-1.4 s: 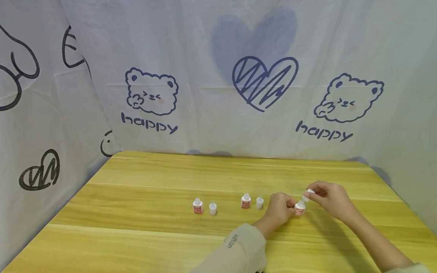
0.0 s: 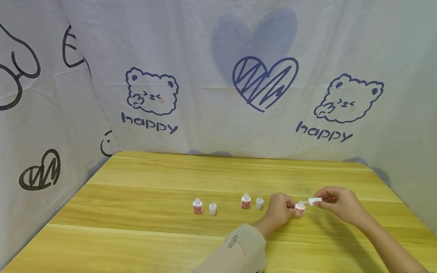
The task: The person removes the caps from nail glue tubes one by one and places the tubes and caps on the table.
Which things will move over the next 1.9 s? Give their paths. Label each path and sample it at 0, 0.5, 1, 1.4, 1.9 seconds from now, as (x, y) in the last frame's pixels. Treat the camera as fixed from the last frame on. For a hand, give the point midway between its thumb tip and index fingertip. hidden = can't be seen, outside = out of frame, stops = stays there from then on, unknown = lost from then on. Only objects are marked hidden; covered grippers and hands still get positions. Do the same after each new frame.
white nail glue cap with brush: (315, 202) (317, 207) (318, 208) (318, 210) (315, 213)
right hand: (307, 199) (307, 205) (308, 206) (310, 208) (308, 210)

